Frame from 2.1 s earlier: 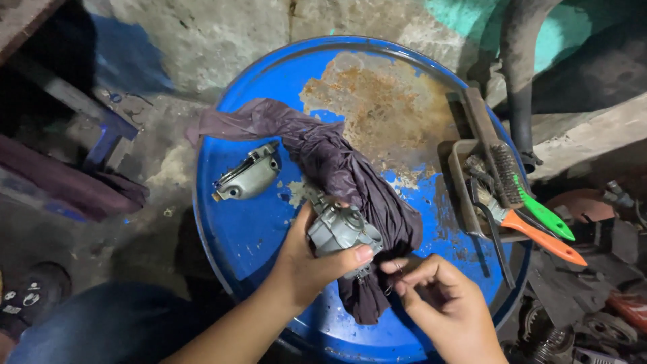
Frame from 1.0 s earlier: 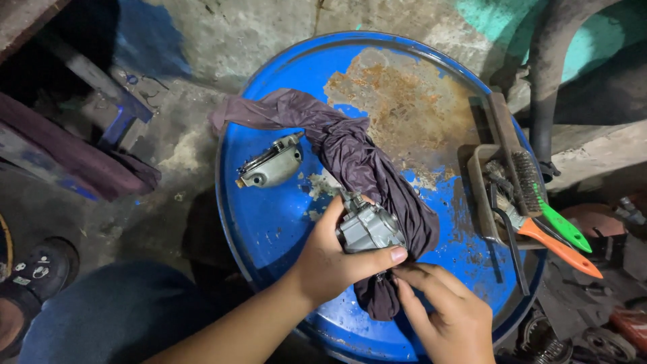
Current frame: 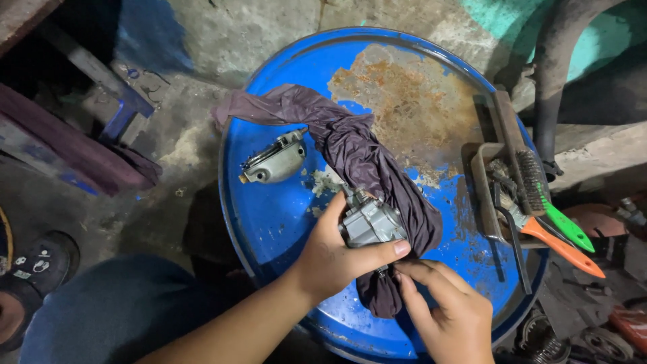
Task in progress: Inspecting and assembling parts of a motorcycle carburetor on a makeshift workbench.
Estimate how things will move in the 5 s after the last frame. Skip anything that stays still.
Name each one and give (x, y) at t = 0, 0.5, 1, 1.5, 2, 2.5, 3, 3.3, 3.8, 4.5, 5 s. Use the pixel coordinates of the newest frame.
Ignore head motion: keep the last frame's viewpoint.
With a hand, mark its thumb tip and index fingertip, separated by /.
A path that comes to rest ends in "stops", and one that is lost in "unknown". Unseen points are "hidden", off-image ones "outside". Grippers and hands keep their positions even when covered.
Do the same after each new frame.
thin metal wire pin: hidden hidden hidden hidden (385, 267) (386, 267) (388, 266) (494, 237) hidden hidden hidden
left hand: (405, 242)/(389, 202) (404, 241)/(385, 205) (404, 239)/(388, 199) (402, 238)/(386, 202) (403, 238)/(385, 198) (401, 238)/(384, 198) (402, 239)/(383, 202) (402, 240)/(382, 202) (403, 240)/(386, 195) (402, 236)/(376, 189) (402, 237)/(383, 195)
right hand: (403, 277)/(398, 269) (402, 278)/(395, 269) (399, 278)/(394, 269) (401, 274)/(396, 265) (396, 275)/(393, 266) (398, 275)/(395, 265) (398, 275)/(395, 267) (505, 249)/(504, 245) (510, 250)/(513, 246) (522, 260)/(529, 262) (518, 256)/(525, 256)

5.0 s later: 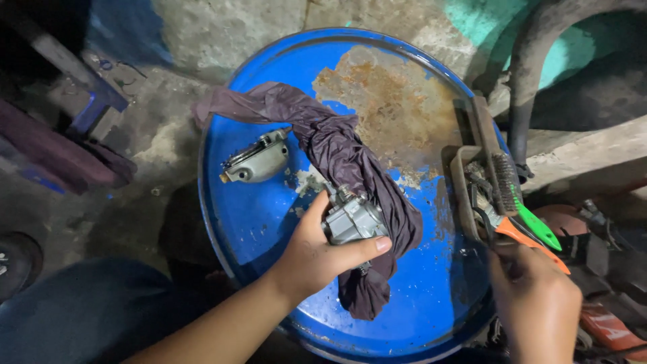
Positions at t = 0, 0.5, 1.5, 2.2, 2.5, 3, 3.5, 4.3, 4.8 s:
left hand: (385, 239)/(367, 197) (388, 239)/(370, 197) (385, 237)/(324, 189) (386, 240)/(370, 196) (387, 242)/(370, 203) (386, 240)/(369, 197) (388, 243)/(370, 207) (386, 241)/(369, 203) (382, 249)/(361, 212)
right hand: (494, 256)/(501, 256) (492, 264)/(495, 262) (502, 261)/(502, 253) (447, 274)/(446, 263) (399, 290)/(399, 280) (373, 318)/(378, 317) (409, 264)/(414, 278) (371, 287)/(368, 270) (372, 283)/(367, 269)

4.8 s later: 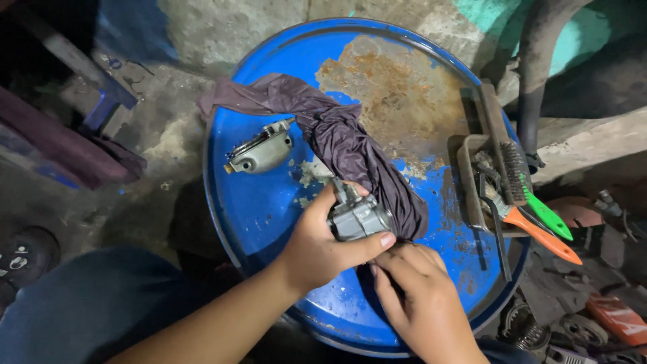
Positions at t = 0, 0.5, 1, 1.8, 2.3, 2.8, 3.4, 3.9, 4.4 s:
grey metal carburetor body: (359, 218) (355, 210) (358, 214) (363, 216) (349, 209) (350, 225) (355, 228) (356, 226) (356, 221)
left hand: (386, 238)/(365, 201) (375, 218)/(358, 187) (385, 232)/(365, 198) (388, 237)/(368, 196) (369, 209)/(357, 190) (338, 197)/(364, 189) (353, 216)/(369, 198) (366, 214)/(369, 198) (367, 208)/(367, 193)
right hand: (377, 272)/(372, 258) (390, 264)/(391, 255) (381, 265)/(377, 263) (386, 261)/(392, 254) (382, 252)/(386, 245) (420, 253)/(422, 255) (377, 276)/(377, 263) (384, 286)/(383, 289) (450, 267)/(446, 268)

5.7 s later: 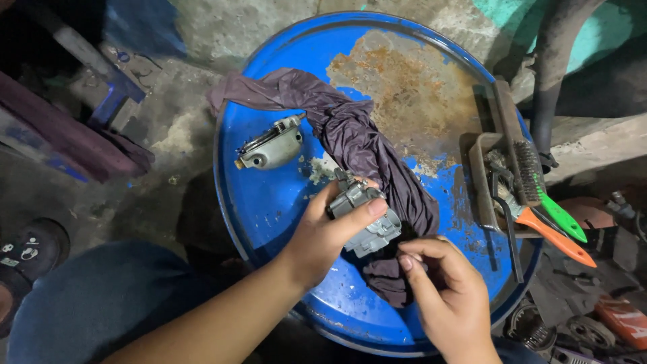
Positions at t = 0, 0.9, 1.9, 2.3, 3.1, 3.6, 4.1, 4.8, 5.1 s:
thin metal wire pin: (399, 253) hidden hidden (425, 267) hidden hidden hidden hidden hidden
left hand: (380, 204)/(374, 188) (369, 189)/(371, 193) (374, 200)/(379, 187) (372, 196)/(377, 187) (373, 197)/(374, 185) (382, 216)/(372, 190) (375, 203)/(374, 187) (388, 220)/(369, 185) (377, 207)/(358, 179)
right hand: (407, 260)/(404, 248) (377, 274)/(375, 260) (450, 263)/(451, 255) (434, 267)/(433, 260) (389, 271)/(389, 261) (379, 271)/(376, 261) (388, 267)/(386, 259) (387, 260)/(388, 258) (378, 263)/(378, 260)

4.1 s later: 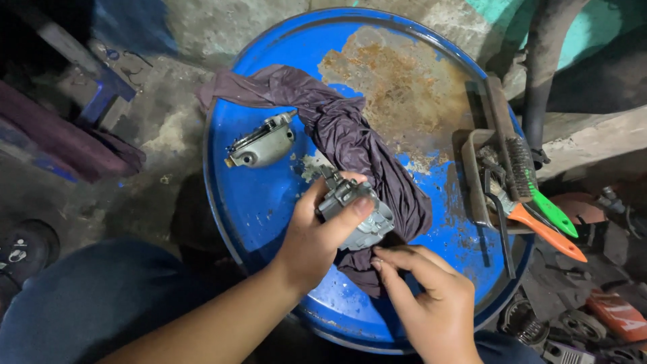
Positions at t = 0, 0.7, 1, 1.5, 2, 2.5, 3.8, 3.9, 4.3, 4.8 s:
grey metal carburetor body: (356, 212) (353, 210) (347, 205) (353, 209) (353, 210) (352, 211) (354, 217) (353, 218) (349, 225) (334, 228)
thin metal wire pin: hidden hidden hidden hidden hidden hidden (374, 265) (377, 264) (397, 262) (477, 308)
left hand: (365, 201)/(364, 185) (377, 218)/(359, 183) (367, 205)/(348, 176) (365, 204)/(356, 180) (371, 212)/(357, 184) (362, 206)/(354, 180) (363, 205)/(357, 188) (352, 194)/(358, 186) (329, 186)/(353, 181) (285, 166)/(359, 201)
right hand: (379, 265)/(376, 257) (378, 258)/(378, 255) (368, 260)/(369, 258) (382, 257)/(383, 251) (376, 260)/(376, 256) (378, 262)/(378, 262) (383, 274)/(377, 268) (392, 273)/(385, 263) (413, 279)/(409, 260) (483, 326)/(483, 310)

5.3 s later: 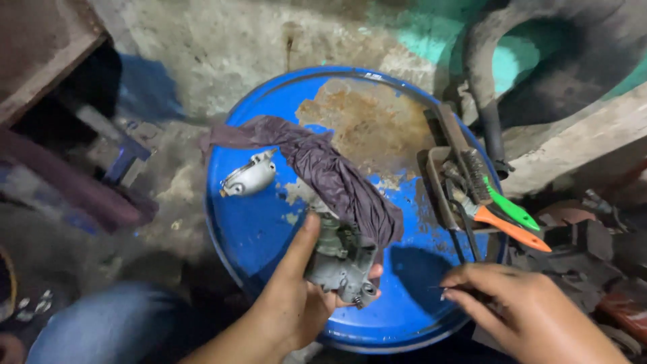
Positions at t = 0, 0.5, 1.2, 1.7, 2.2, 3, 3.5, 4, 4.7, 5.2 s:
grey metal carburetor body: (342, 261) (341, 222) (344, 227) (348, 229) (344, 232) (342, 228) (345, 233) (344, 232) (354, 242) (354, 239)
purple cloth rag: (327, 175) (327, 175) (346, 176) (350, 164) (346, 177) stops
thin metal wire pin: (441, 291) (416, 279) hidden hidden hidden hidden hidden hidden hidden hidden
left hand: (313, 220)/(362, 234) (338, 187)/(358, 209) (344, 195)/(359, 209) (361, 214)/(353, 205) (355, 212)/(346, 211) (361, 212)/(351, 205) (360, 208)/(350, 210) (354, 203)/(350, 209) (341, 194)/(355, 224) (353, 199)/(361, 220)
right hand: (453, 303)/(446, 291) (419, 281)/(409, 280) (356, 320)/(350, 302) (402, 279)/(429, 290) (380, 290)/(385, 266) (370, 279)/(362, 269) (375, 277)/(373, 276) (375, 277)/(369, 271) (395, 270)/(380, 254) (389, 277)/(376, 256)

